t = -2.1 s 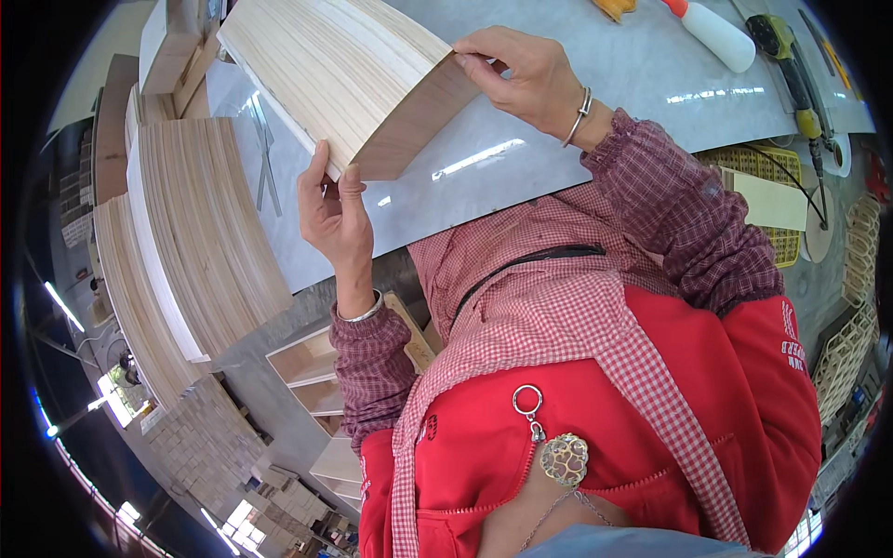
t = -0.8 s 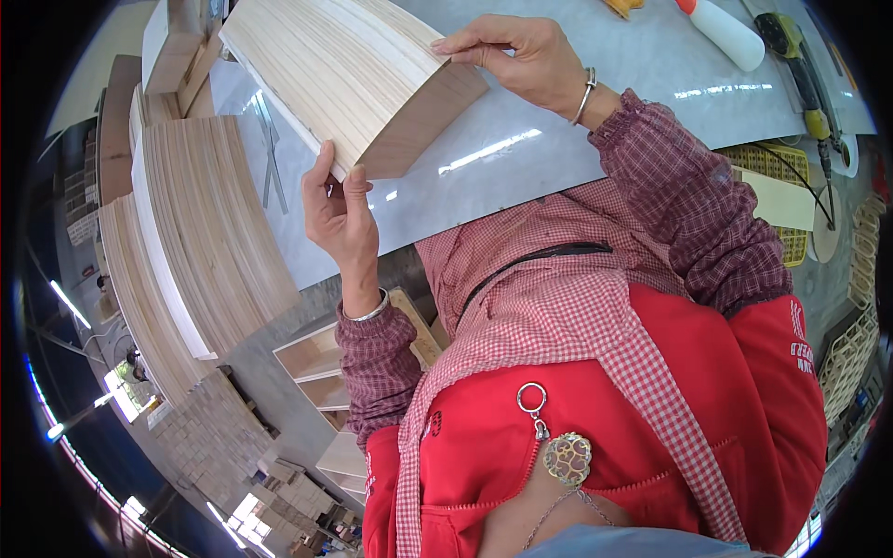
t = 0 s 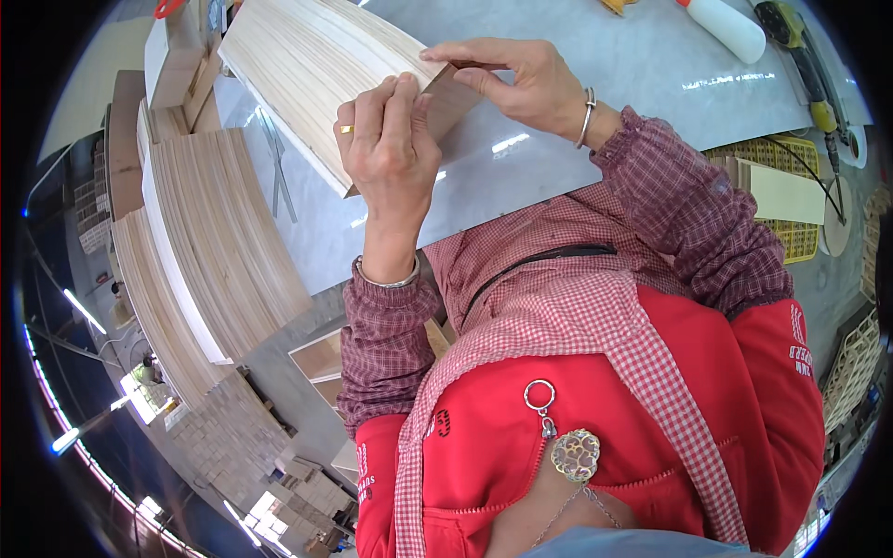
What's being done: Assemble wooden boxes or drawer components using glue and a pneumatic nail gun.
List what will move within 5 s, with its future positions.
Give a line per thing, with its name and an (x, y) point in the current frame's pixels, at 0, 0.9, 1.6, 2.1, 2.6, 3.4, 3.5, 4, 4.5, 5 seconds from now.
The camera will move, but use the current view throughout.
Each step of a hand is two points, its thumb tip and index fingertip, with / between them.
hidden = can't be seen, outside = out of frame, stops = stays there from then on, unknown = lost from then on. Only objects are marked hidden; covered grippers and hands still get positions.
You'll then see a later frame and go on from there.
long wooden box assembly: (342, 84) (305, 57) (322, 78) (336, 85) (339, 86) (356, 99) (358, 98) (358, 96) (356, 79) (356, 93)
yellow pneumatic nail gun: (798, 56) (794, 40) hidden (591, 18) (564, 15) (591, 41) (591, 42) (576, 49) (523, 70) (527, 83)
left hand: (420, 98)/(418, 76) (418, 102)/(413, 79) (427, 89)/(422, 67) (438, 83)/(432, 63) (436, 82)/(429, 62) (404, 132)/(349, 130) (405, 133)/(350, 127) (411, 131)/(354, 123) (423, 115)/(362, 107) (406, 138)/(359, 124)
right hand: (468, 67)/(441, 53) (791, 55)/(799, 34) (833, 93)/(835, 93) (566, 68)/(617, 77) (536, 72)/(594, 81) (575, 74)/(599, 85) (573, 73)/(598, 80) (549, 90)/(585, 87) (504, 111)/(543, 99) (520, 122)/(546, 105)

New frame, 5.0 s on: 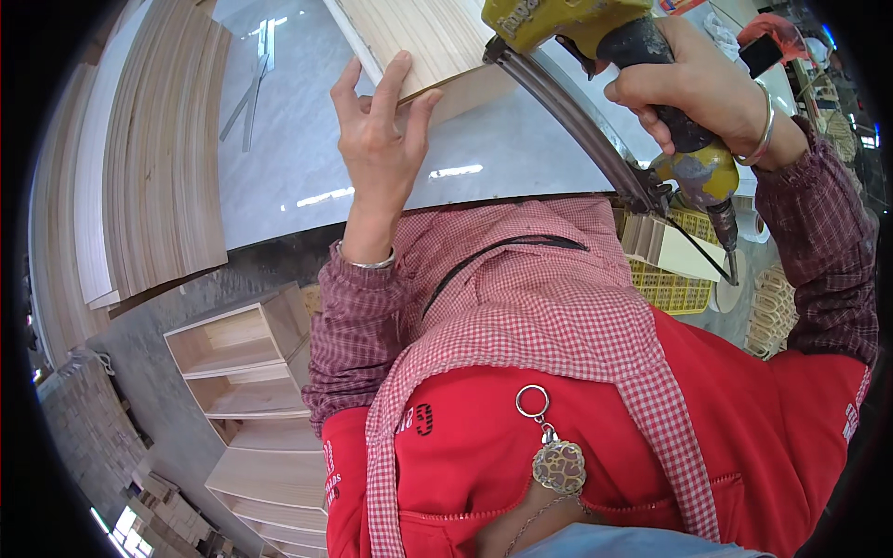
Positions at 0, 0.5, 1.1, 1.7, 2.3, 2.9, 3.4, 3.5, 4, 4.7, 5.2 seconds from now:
long wooden box assembly: (423, 33) (435, 21) (422, 25) (438, 33) (437, 19) (414, 7) (417, 3) (418, 3) outside stops
yellow pneumatic nail gun: (625, 75) (632, 62) (591, 61) (594, 56) (585, 33) (543, 25) (550, 20) (554, 20) (639, 24) (713, 81) (713, 90)
left hand: (436, 94)/(408, 60) (446, 81)/(433, 47) (437, 83)/(422, 49) (426, 92)/(417, 55) (427, 85)/(422, 48) (437, 80)/(424, 41) (444, 75)/(431, 36) (444, 74)/(431, 32) (434, 86)/(415, 37) (645, 167)/(660, 132) (661, 174)/(664, 128)
right hand: (608, 95)/(611, 97) (614, 80)/(629, 95) (571, 85)/(594, 94) (584, 79)/(578, 78) (597, 71)/(617, 85) (560, 69)/(579, 82) (549, 64)/(534, 58) (550, 63)/(539, 59) (649, 47)/(676, 74) (710, 86)/(706, 90) (708, 95)/(705, 98)

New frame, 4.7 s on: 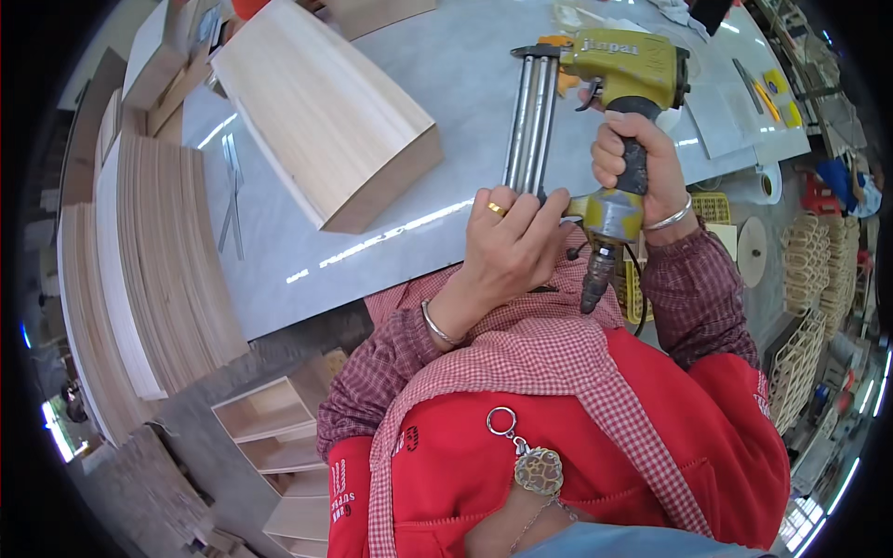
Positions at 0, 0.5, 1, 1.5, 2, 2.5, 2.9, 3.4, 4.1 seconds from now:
long wooden box assembly: (328, 112) (328, 112) (328, 112) (310, 110) (408, 140) (415, 129) (405, 129) (409, 151) (413, 151)
yellow pneumatic nail gun: (617, 112) (628, 115) (727, 109) (712, 107) (700, 109) (709, 114) stops
left hand: (563, 226)/(566, 193) (574, 234)/(566, 189) (309, 180)/(288, 164) (276, 172)/(285, 172) (256, 175)/(259, 175) (340, 53)/(334, 60) (219, 56)/(225, 60) (211, 49)/(209, 50) (221, 55)/(216, 64)
right hand: (616, 118)/(613, 124) (624, 122)/(621, 126) (716, 129)/(710, 137) (713, 128)/(725, 110) (701, 119)/(718, 102) (614, 104)/(612, 72) (538, 119)/(532, 93) (536, 125)/(535, 106) (537, 128)/(536, 108)

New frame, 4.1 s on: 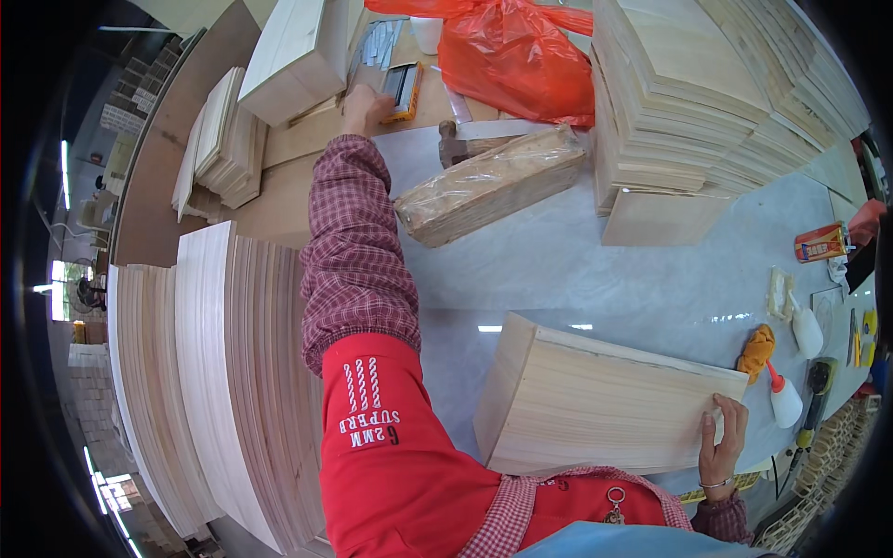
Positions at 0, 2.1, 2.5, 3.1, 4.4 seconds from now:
long wooden box assembly: (607, 400) (607, 398) (610, 396) (617, 388) (616, 377)
bunch of metal nail strips: (396, 86) (397, 83) (382, 83) (405, 320) (409, 317)
left hand: (387, 101)/(377, 108) (394, 101)/(370, 104) (372, 95)/(369, 103) (392, 334)/(403, 329) (400, 340)/(376, 334)
right hand: (710, 418)/(718, 398) (708, 420)/(718, 399) (709, 415)/(718, 395) (707, 395)/(711, 378) (724, 367)/(734, 343)

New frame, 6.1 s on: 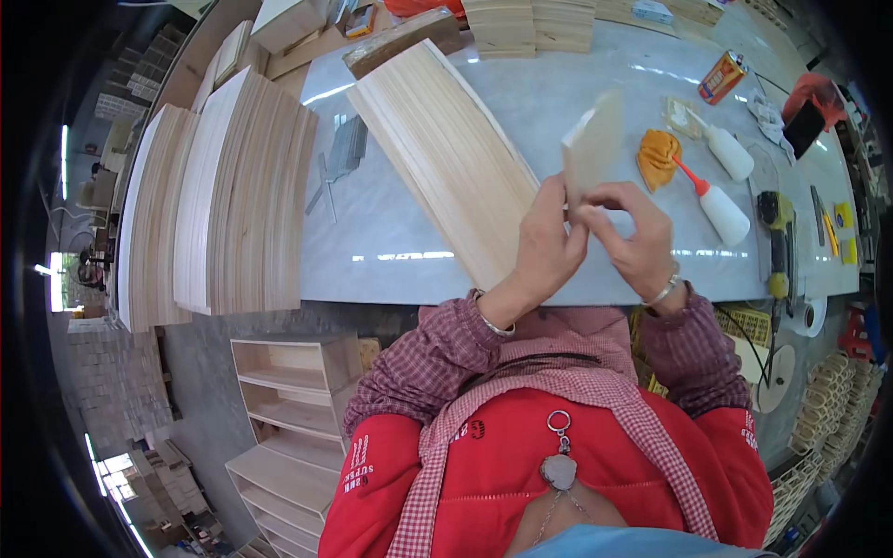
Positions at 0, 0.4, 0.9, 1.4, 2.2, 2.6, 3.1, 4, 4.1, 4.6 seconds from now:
long wooden box assembly: (449, 160) (449, 160) (468, 177) (452, 171) (454, 172) (454, 174) (464, 181) stops
small rectangular wooden panel: (593, 151) (608, 253) (653, 259) (531, 245) (510, 251) (509, 252) (519, 255) stops
left hand: (593, 212)/(573, 174) (554, 269)/(554, 252) (462, 243)/(453, 230) (403, 208)/(403, 195) (412, 212)/(412, 199) (414, 214)/(415, 202) (452, 275)/(436, 244) (453, 278)/(443, 249) stops
right hand: (585, 217)/(597, 197) (658, 255)/(656, 237) (685, 272)/(685, 266) (574, 235)/(573, 224) (553, 239)/(551, 231) (554, 242)/(549, 231) (569, 220)/(558, 201) (571, 218)/(568, 206) stops

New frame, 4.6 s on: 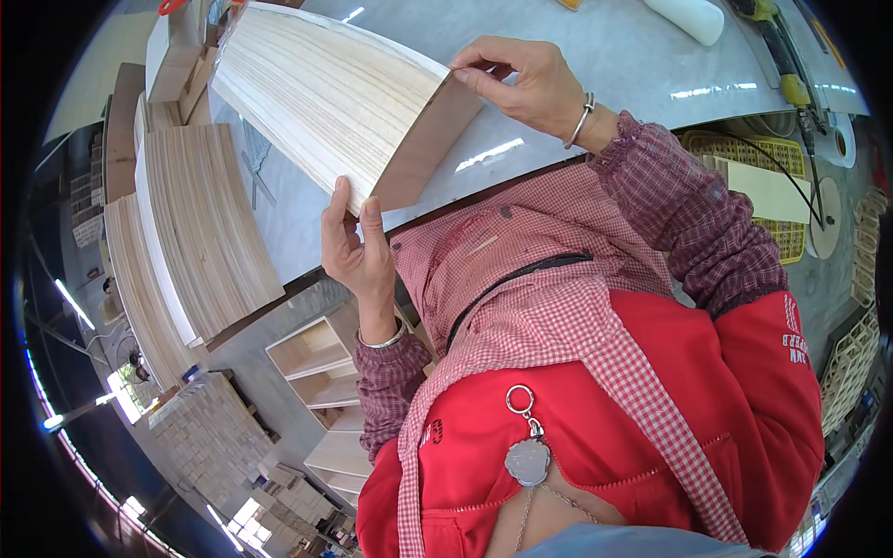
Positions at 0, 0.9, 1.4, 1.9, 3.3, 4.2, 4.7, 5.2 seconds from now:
long wooden box assembly: (336, 100) (333, 101) (333, 103) (337, 99) (333, 112) (325, 119) stops
yellow pneumatic nail gun: (770, 36) (770, 36) (770, 36) (770, 36) (762, 17) (613, 46) (580, 49) (576, 40)
small rectangular wooden panel: (426, 144) (423, 145) (424, 149) (425, 148) (445, 121) (447, 115) stops
right hand: (465, 75)/(457, 68) (469, 78)/(453, 70) (459, 79)/(432, 67) (463, 78)/(432, 77) (775, 47)/(785, 36) (582, 73)/(573, 56) (556, 101)/(562, 80) (571, 95)/(589, 96)

